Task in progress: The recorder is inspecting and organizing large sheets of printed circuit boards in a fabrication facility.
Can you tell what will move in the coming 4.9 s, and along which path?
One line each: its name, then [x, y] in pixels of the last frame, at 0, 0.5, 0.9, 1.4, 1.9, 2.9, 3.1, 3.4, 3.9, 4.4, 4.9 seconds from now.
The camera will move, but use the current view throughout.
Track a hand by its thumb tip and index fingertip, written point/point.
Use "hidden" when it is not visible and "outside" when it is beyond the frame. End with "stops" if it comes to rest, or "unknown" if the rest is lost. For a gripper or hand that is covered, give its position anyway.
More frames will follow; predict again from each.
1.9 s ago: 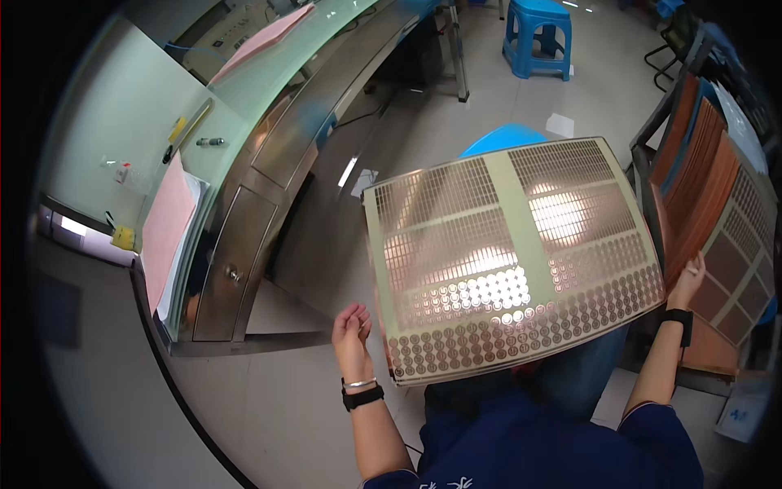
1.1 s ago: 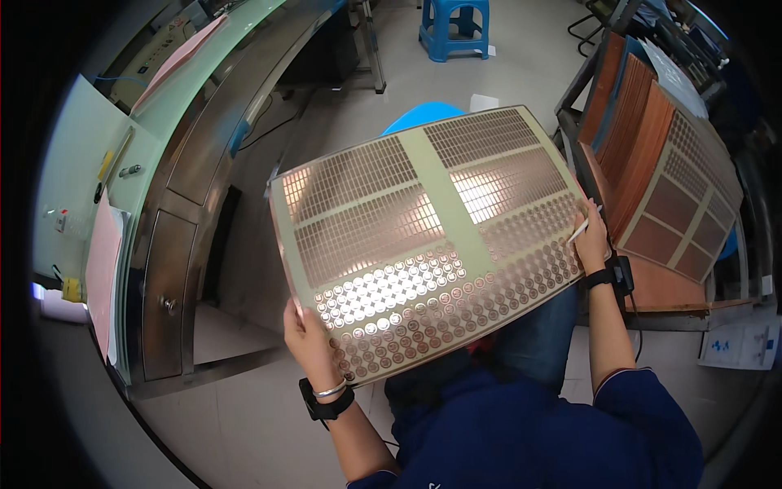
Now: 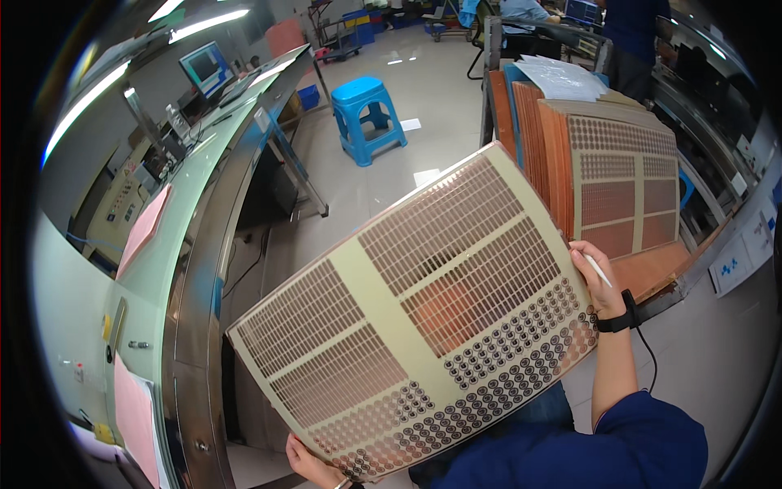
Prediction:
copper circuit board sheet with yellowish-green borders: [403, 330] [362, 301] [462, 337] [452, 329] [415, 311] [404, 310] [390, 311] [391, 309] [404, 308] [406, 316] [404, 329]
white pen: [599, 271] [612, 234] [612, 242] [611, 251] [610, 258] [614, 270] [618, 266] [617, 266] [609, 267] [622, 254] [597, 222]
left hand: [289, 441]/[292, 432] [243, 452]/[242, 442] [289, 411]/[286, 393] [306, 425]/[309, 408] [293, 434]/[286, 417] [299, 447]/[282, 430] [300, 447]/[284, 429] [300, 447]/[288, 430] [298, 443]/[284, 428] [288, 443]/[275, 425] [279, 449]/[265, 428]
right hand: [575, 252]/[567, 253] [587, 207]/[579, 199] [564, 209]/[548, 200] [554, 232]/[538, 227] [596, 231]/[577, 224] [596, 243]/[584, 231] [594, 244]/[587, 221] [593, 245]/[587, 212] [589, 250]/[577, 221] [603, 236]/[587, 233] [569, 210]/[558, 209]

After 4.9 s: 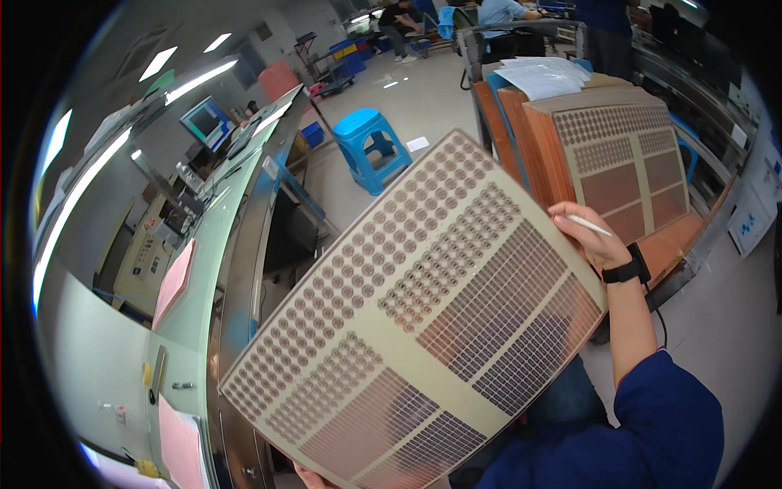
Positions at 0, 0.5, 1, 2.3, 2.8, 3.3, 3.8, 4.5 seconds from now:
copper circuit board sheet with yellowish-green borders: [413, 355] [461, 374] [441, 346] [410, 331] [409, 347] [407, 353] [400, 330] [478, 214]
white pen: [589, 225] hidden hidden [612, 239] [614, 234] [619, 237] [626, 242] hidden
left hand: [312, 468]/[300, 451] [302, 460]/[289, 449] [326, 450]/[319, 432] [327, 449]/[315, 438] [334, 448]/[318, 431] [335, 449]/[315, 433] [333, 453]/[315, 436] [388, 415]/[376, 392]
right hand: [558, 219]/[548, 219] [570, 181]/[553, 168] [552, 179]/[536, 170] [581, 211]/[567, 201] [580, 216]/[570, 213] [587, 225]/[574, 219] [602, 220]/[587, 210] [613, 228]/[595, 199]

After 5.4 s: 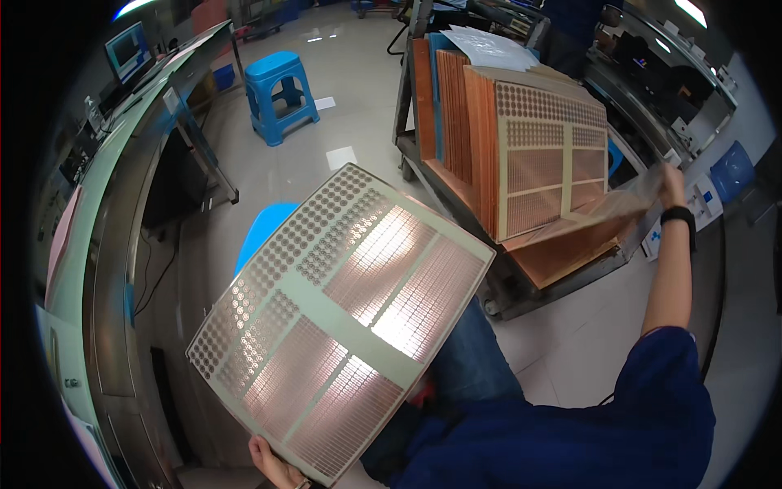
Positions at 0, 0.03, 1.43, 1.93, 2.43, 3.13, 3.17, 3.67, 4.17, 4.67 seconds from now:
copper circuit board sheet with yellowish-green borders: [586, 230] [581, 230] [649, 228] stops
copper circuit board sheet with pale green borders: [336, 320] [335, 321] [341, 303] [325, 296] [364, 293] [358, 313] [358, 312] [320, 321] [314, 322] [334, 315]
white pen: hidden hidden [500, 175] [552, 159] hidden hidden hidden hidden hidden hidden
left hand: [255, 438]/[262, 435] [255, 439]/[262, 435] [238, 431]/[244, 421] [202, 435]/[188, 423] [221, 433]/[205, 407] [248, 432]/[234, 410] [249, 432]/[234, 411] [242, 449]/[223, 432] [239, 466]/[226, 446] outside/[219, 461]
right hand: [660, 165]/[658, 168] [654, 160]/[653, 164] [471, 163]/[461, 165] [539, 134]/[525, 125] [506, 143]/[481, 127] [495, 150]/[466, 137] [494, 151]/[465, 137] [529, 158]/[501, 144] [531, 174]/[509, 150] [514, 179]/[487, 168]

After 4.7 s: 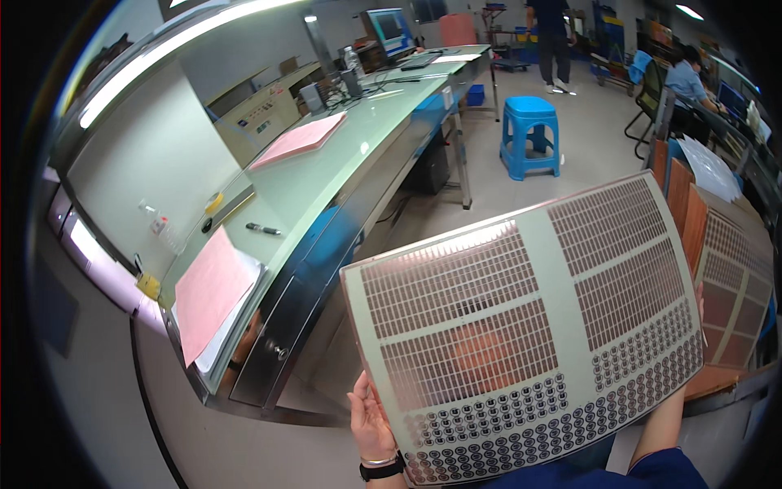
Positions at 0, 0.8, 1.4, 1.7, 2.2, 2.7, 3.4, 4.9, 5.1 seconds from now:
copper circuit board sheet with pale green borders: [556, 324] [550, 323] [561, 323] [546, 326] [542, 322] [545, 306] [583, 280] [556, 278] [571, 294]
white pen: hidden hidden hidden hidden [719, 355] [703, 348] [676, 337] [664, 396] [677, 392]
left hand: [346, 395]/[366, 372] [341, 405]/[358, 377] [344, 407]/[359, 379] [353, 392]/[365, 371] [369, 383]/[378, 369] [390, 374]/[390, 358] [397, 381]/[413, 363] [511, 379]/[514, 359] [496, 393]/[502, 369]
right hand: [694, 294]/[681, 277] [679, 284]/[663, 272] [682, 288]/[666, 277] [701, 289]/[686, 277] [716, 308]/[712, 293] [685, 305]/[673, 287] [656, 318]/[645, 300] [662, 360]/[649, 342] [665, 366]/[659, 347]

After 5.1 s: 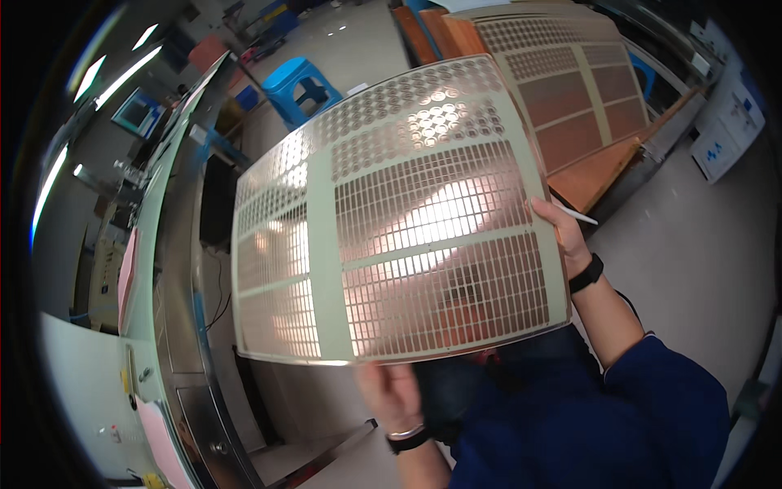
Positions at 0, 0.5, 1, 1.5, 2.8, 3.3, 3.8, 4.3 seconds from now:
copper circuit board sheet with pale green borders: [342, 226] [387, 266] [374, 272] [384, 263] [410, 281] [395, 269] [361, 275] [364, 277]
white pen: [575, 215] [579, 209] [582, 208] [567, 207] hidden hidden [609, 162] hidden
left hand: [361, 365]/[352, 337] [311, 385]/[315, 365] [312, 402]/[306, 386] [344, 403]/[330, 387] [268, 415]/[253, 405] [281, 409]/[277, 386] [311, 407]/[301, 393] [310, 419]/[298, 405]
right hand: [532, 201]/[509, 187] [543, 206]/[524, 194] [547, 201]/[527, 192] [542, 207]/[529, 205] [501, 111]/[496, 88] [526, 124]/[504, 106] [566, 121]/[544, 102] unknown

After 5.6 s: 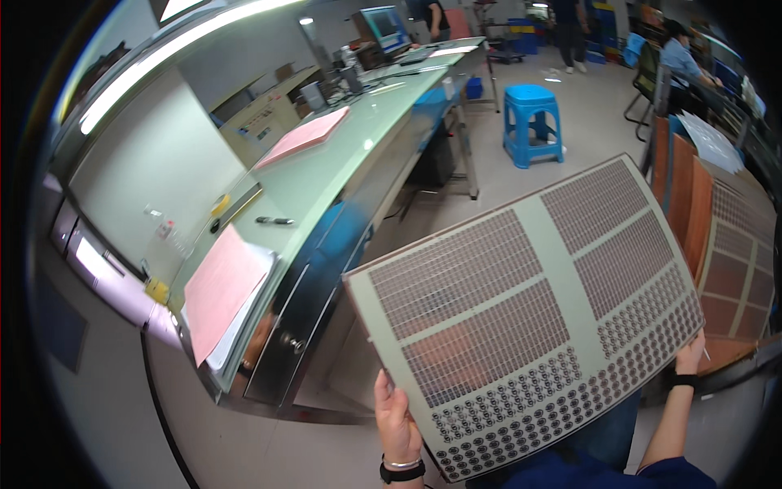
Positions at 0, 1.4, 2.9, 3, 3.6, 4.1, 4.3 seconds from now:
copper circuit board sheet with pale green borders: [556, 306] [619, 197] [734, 335] [732, 335] stops
pink paper sheet: [224, 289] [169, 328] [593, 214] [591, 209] [558, 224] [597, 227] [594, 222]
left hand: [400, 390]/[386, 368] [160, 352]/[156, 364] [557, 209]/[556, 208] [558, 204]/[557, 202] [542, 212]/[539, 217] [615, 233]/[612, 246] [619, 227]/[614, 238]
right hand: [697, 320]/[689, 310] [714, 265]/[702, 251] [704, 329]/[705, 330] [704, 326]/[705, 328] [696, 323]/[697, 329] [734, 325]/[732, 332] [745, 310]/[743, 314]

